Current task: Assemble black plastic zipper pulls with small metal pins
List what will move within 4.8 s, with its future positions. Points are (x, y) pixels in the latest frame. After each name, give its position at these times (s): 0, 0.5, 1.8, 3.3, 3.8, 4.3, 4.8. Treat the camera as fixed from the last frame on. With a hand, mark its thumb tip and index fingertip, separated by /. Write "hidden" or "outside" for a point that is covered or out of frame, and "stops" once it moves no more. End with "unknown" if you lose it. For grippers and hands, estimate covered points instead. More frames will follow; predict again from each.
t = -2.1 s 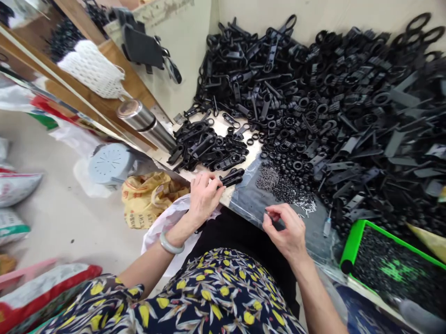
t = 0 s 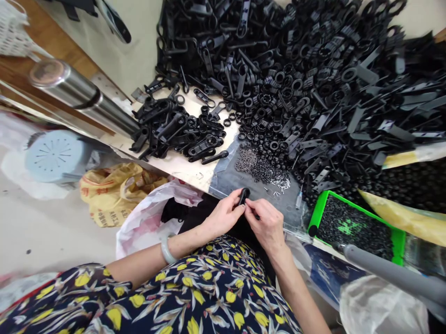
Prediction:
black plastic pull with ring end: (242, 199) (243, 198) (240, 198) (252, 198) (250, 185) (254, 186) (254, 186)
small round black cap: hidden hidden hidden hidden (260, 189) (272, 193) (272, 193)
left hand: (247, 207)/(249, 192) (246, 206)/(248, 189) (240, 214)/(246, 193) (260, 197)/(258, 189) (260, 188)/(254, 176) (261, 190)/(259, 183) (260, 189)/(257, 183)
right hand: (249, 207)/(244, 206) (248, 204)/(245, 205) (247, 216)/(237, 206) (262, 207)/(251, 205) (262, 207)/(262, 192) (257, 207)/(257, 193) (257, 205)/(257, 192)

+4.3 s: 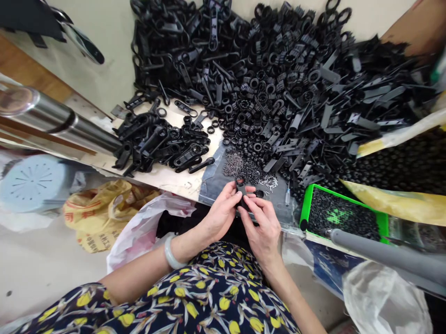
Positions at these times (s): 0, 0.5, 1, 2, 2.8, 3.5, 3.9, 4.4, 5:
black plastic pull with ring end: (240, 189) (240, 189) (237, 190) (220, 212) (238, 204) (234, 199) stops
left hand: (246, 193)/(245, 185) (246, 192)/(243, 186) (244, 189)/(244, 192) (231, 222)/(228, 215) (232, 206)/(244, 207) (250, 160)/(247, 159) (271, 159)/(269, 156) (260, 145)/(265, 139) (259, 107)/(263, 107)
right hand: (245, 209)/(243, 195) (245, 207)/(243, 195) (242, 214)/(242, 202) (231, 228)/(223, 219) (258, 199)/(260, 188) (289, 136)/(291, 130) (303, 127)/(299, 124) unknown

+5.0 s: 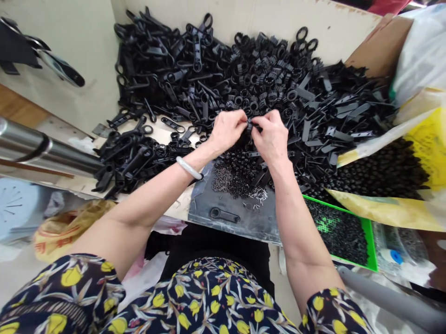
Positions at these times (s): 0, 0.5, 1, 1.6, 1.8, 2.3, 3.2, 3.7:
black plastic pull with ring end: (224, 214) (224, 214) (224, 214) (231, 219) (230, 219) (232, 223) hidden hidden
gray electric screwdriver: (394, 297) (394, 297) (394, 297) (394, 297) (394, 297) (394, 297) (394, 297) (380, 296)
left hand: (244, 124)/(247, 124) (239, 145)/(245, 145) (246, 166)/(245, 166) (238, 220)/(243, 212) (239, 221)/(240, 216) (243, 225)/(240, 220) (240, 222)/(238, 221) (237, 224)/(240, 222)
right hand: (254, 126)/(251, 122) (260, 160)/(250, 155) (265, 213)/(261, 208) (260, 208)/(258, 208) (260, 211)/(258, 211) (255, 218)/(253, 219) (239, 224)/(239, 224) (355, 281)/(375, 260)

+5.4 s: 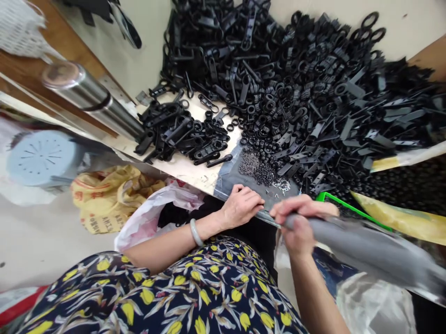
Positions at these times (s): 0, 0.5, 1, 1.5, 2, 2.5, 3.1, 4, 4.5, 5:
black plastic pull with ring end: (219, 161) (219, 161) (219, 161) (219, 161) (219, 161) (219, 161) (219, 161) (219, 161) (234, 165) (248, 195)
left hand: (263, 206)/(261, 205) (182, 221)/(189, 215) (244, 183)/(241, 182) (246, 181)/(244, 181) (258, 189)/(256, 191) (260, 192)/(258, 193) (262, 196)/(260, 198) (249, 183)/(248, 186) (242, 172)/(239, 170) (260, 201)/(254, 190)

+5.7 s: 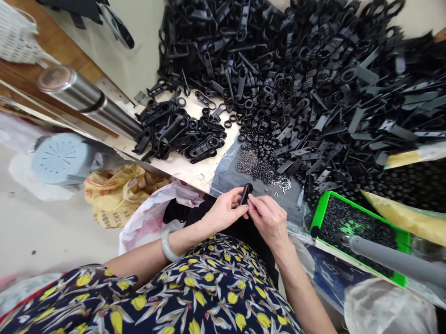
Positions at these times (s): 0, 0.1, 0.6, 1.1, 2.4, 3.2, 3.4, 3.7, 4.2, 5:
black plastic pull with ring end: (245, 196) (244, 196) (244, 195) (242, 194) (241, 195) (236, 179) (239, 188) (238, 188) (240, 196) (236, 197)
left hand: (250, 209)/(252, 193) (250, 210)/(252, 194) (249, 209)/(252, 194) (245, 209)/(251, 193) (246, 210)/(251, 189) (237, 192)/(238, 172) (240, 199)/(243, 183) (245, 197)/(245, 187) (246, 208)/(248, 194) (244, 200)/(244, 199)
right hand: (252, 204)/(246, 196) (251, 205)/(245, 196) (250, 203)/(245, 198) (248, 201)/(246, 200) (247, 199)/(246, 202) (261, 190)/(256, 186) (253, 185)/(252, 177) (247, 187)/(246, 178) (248, 196)/(243, 186) (256, 190)/(252, 184)

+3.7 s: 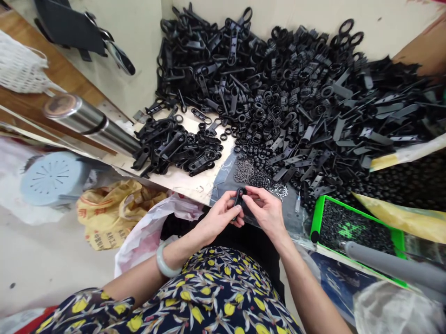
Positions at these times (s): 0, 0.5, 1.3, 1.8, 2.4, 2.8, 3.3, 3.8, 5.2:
black plastic pull with ring end: (238, 199) (239, 206) (236, 208) (235, 206) (237, 190) (232, 196) (219, 193) (221, 193) (244, 200)
left hand: (245, 207)/(244, 197) (247, 218)/(247, 203) (244, 210)/(244, 209) (242, 208)/(240, 206) (240, 192)/(237, 195) (246, 197)/(240, 202) (234, 196)/(230, 200) (235, 196)/(234, 197) (259, 208)/(250, 210)
right hand: (246, 196)/(245, 188) (247, 205)/(242, 196) (255, 199)/(250, 193) (257, 200)/(252, 195) (256, 205)/(254, 205) (251, 204)/(248, 203) (243, 198)/(239, 195) (242, 191)/(241, 193) (260, 210)/(256, 209)

